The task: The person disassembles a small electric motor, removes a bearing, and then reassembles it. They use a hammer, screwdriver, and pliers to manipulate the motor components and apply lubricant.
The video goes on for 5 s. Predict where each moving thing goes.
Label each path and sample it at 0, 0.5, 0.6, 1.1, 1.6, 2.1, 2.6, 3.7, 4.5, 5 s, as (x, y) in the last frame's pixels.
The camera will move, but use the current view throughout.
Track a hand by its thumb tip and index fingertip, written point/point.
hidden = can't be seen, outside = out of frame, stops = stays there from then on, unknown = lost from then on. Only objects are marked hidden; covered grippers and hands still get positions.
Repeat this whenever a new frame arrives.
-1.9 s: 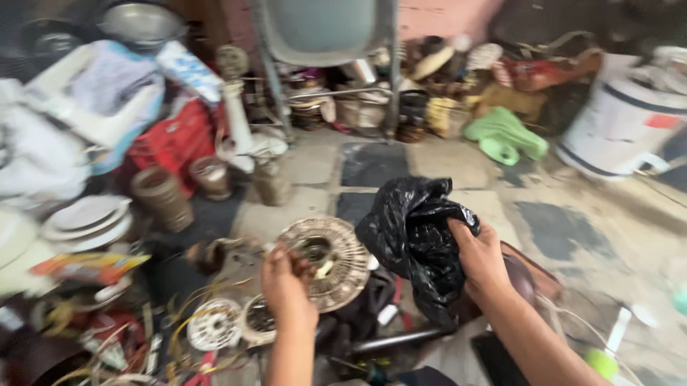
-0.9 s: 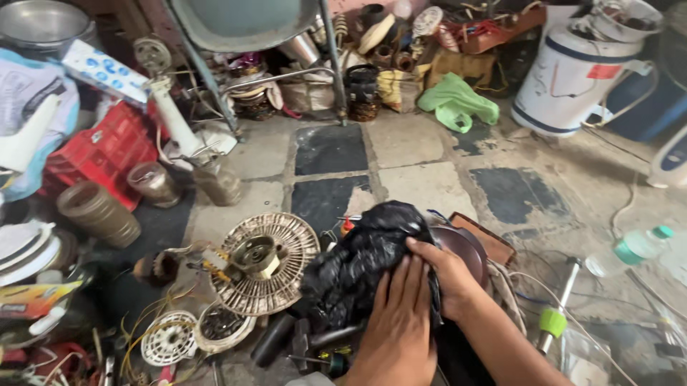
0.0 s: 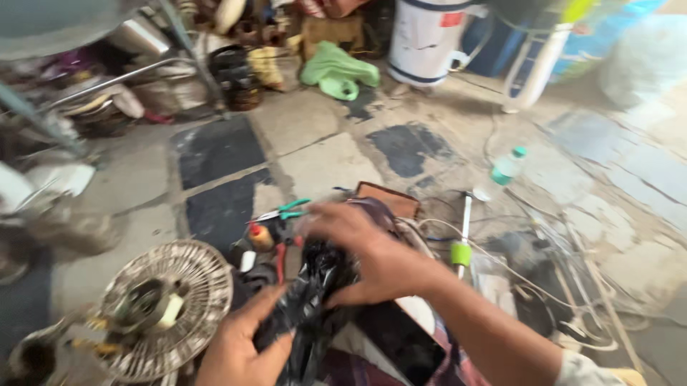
black plastic bag: (309, 300) (220, 123) (224, 125) (243, 171) (230, 215) (256, 199) (241, 209) (257, 200) (280, 182) (280, 183)
shallow cream plastic bowl: outside outside outside outside outside outside outside outside (241, 186) (242, 185)
pile of screws and washers: outside outside outside outside outside outside outside outside (245, 186) (261, 195)
left hand: (281, 337)/(286, 289) (192, 157)/(196, 157) (209, 182)/(211, 172) (252, 191)/(248, 190) (167, 382)/(157, 370) outside outside outside (228, 190)/(228, 195) (232, 196)/(227, 195)
right hand: (342, 299)/(318, 236) (304, 119)/(304, 104) (293, 138)/(288, 126) (295, 201)/(288, 198) (252, 202)/(243, 197) (259, 223)/(257, 220) (251, 234)/(245, 235) (276, 224)/(274, 224) (293, 225)/(287, 225) (289, 223)/(285, 222)

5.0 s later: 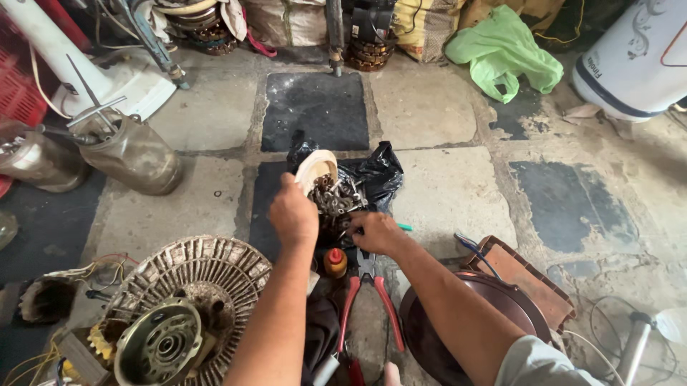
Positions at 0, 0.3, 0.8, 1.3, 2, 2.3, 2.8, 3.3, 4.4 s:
black plastic bag: (363, 182) (359, 182) (354, 183) (357, 205) stops
shallow cream plastic bowl: (317, 176) (295, 184) (293, 184) (293, 204) stops
pile of screws and washers: (337, 198) (333, 205) (335, 216) stops
left hand: (299, 188)/(294, 184) (272, 192)/(264, 184) (279, 179)/(267, 167) outside outside outside outside outside outside
right hand: (357, 238)/(352, 232) (361, 230)/(356, 224) (367, 221)/(365, 214) (351, 231)/(347, 221) outside outside outside outside outside

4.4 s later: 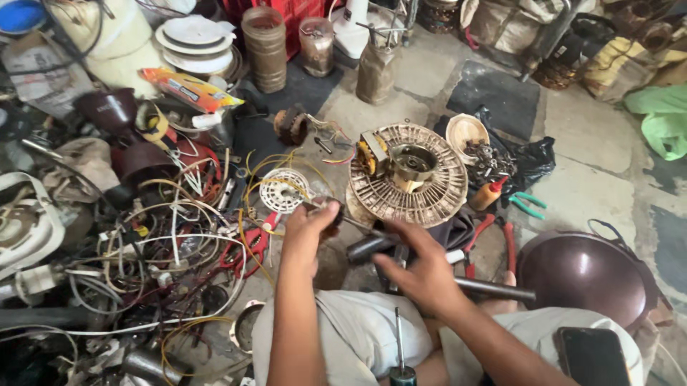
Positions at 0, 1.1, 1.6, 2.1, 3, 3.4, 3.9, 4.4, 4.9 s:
blue motor rotor with steel shaft: (401, 370) (401, 370) (401, 370) (401, 370) (401, 370) (416, 372) (458, 324) (446, 319) (438, 301)
rusty motor rotor with steel shaft: (328, 216) (351, 225) (354, 233) (356, 240) (326, 268) (314, 279) stops
small dark shaft washers: hidden hidden hidden (363, 247) (460, 306) (474, 288) (513, 272) (509, 274) (495, 279)
left hand: (332, 207)/(328, 203) (358, 217)/(350, 215) (358, 215)/(351, 219) (348, 210)/(350, 222) (319, 266)/(313, 264) (427, 378)/(407, 360) (446, 325)/(430, 281) (430, 327)/(421, 281) (415, 312)/(417, 272)
right hand: (380, 259)/(392, 222) (358, 252)/(374, 248) (368, 258)/(386, 250) (373, 243)/(358, 240) (471, 305)/(460, 300) (483, 287)/(470, 286) (534, 261)/(509, 267) (532, 266)/(502, 267) (512, 267)/(485, 272)

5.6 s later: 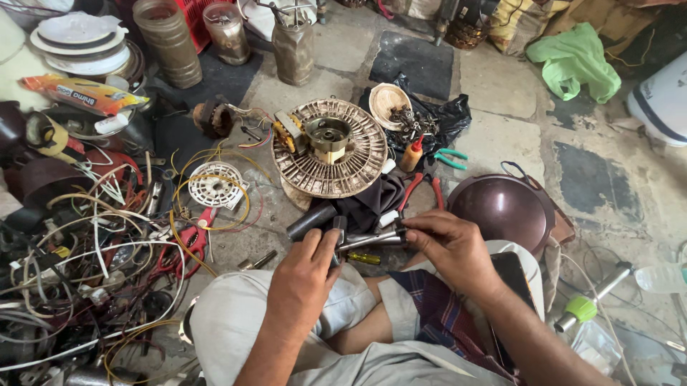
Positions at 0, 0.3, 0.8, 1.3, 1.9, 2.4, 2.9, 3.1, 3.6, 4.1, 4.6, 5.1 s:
blue motor rotor with steel shaft: (341, 250) (340, 257) (345, 252) (336, 263) (325, 249) (327, 241) (386, 181) (385, 182) (374, 174) (371, 179) (372, 184) (372, 190)
small dark shaft washers: (403, 234) (402, 238) (390, 246) (361, 263) hidden hidden hidden hidden hidden hidden hidden hidden
left hand: (338, 270)/(335, 230) (342, 273)/(338, 236) (344, 270)/(346, 238) (338, 272)/(336, 251) (327, 247)/(322, 239) (321, 245)/(318, 231) (379, 194)/(379, 168) (381, 191)/(380, 170) (376, 188)/(370, 170) (374, 196)/(369, 173) (373, 200)/(367, 177) (376, 205)/(366, 185)
right hand: (409, 237)/(406, 222) (412, 243)/(407, 227) (395, 255)/(392, 243) (366, 265)/(373, 258) (335, 253)/(339, 244) (489, 249)/(500, 232) (525, 193)/(527, 180) (481, 152)/(478, 144) (416, 121)/(412, 114) (414, 123)/(415, 119) (409, 101)/(406, 96) (405, 94)/(408, 94)

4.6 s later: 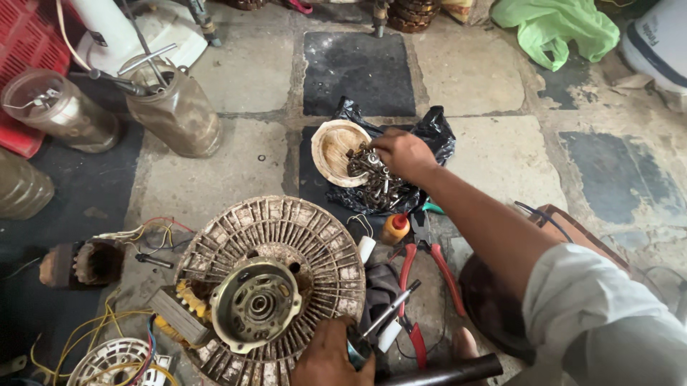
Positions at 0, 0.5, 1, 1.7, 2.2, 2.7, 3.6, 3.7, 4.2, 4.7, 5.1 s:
right hand: (375, 152)/(370, 145) (366, 139)/(370, 135) (378, 142)/(373, 136) (370, 155)/(358, 148) (382, 162)/(368, 153) (366, 144)/(360, 125) (352, 174)/(358, 157) (355, 168)/(361, 156) (364, 144)/(359, 139) (356, 156)/(351, 148) (352, 161)/(353, 150)

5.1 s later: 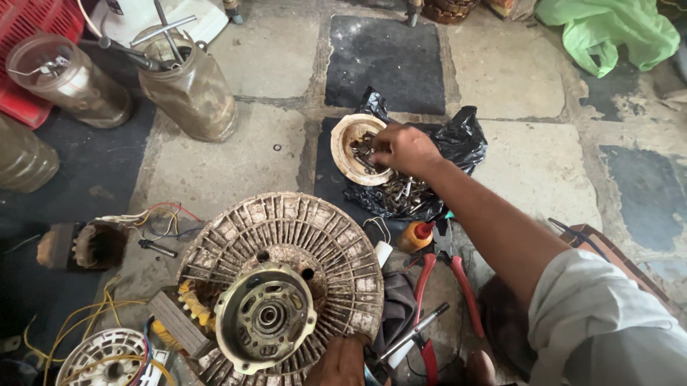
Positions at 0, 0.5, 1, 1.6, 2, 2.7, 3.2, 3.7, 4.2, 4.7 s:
left hand: (384, 368)/(364, 339) (383, 368)/(365, 339) (382, 362)/(364, 344) (377, 370)/(364, 342) (367, 355)/(363, 341) (381, 365)/(364, 336) (373, 358)/(363, 340) (376, 371)/(365, 340) (375, 367)/(358, 342) (376, 376)/(360, 338)
right hand: (374, 159)/(376, 147) (378, 149)/(378, 144) (384, 158)/(387, 146) (382, 145)/(383, 139) (391, 143)/(379, 133) (373, 161)/(367, 153) (377, 157)/(378, 150) (429, 155)/(418, 145) (422, 178)/(424, 173) (443, 169)/(450, 169)

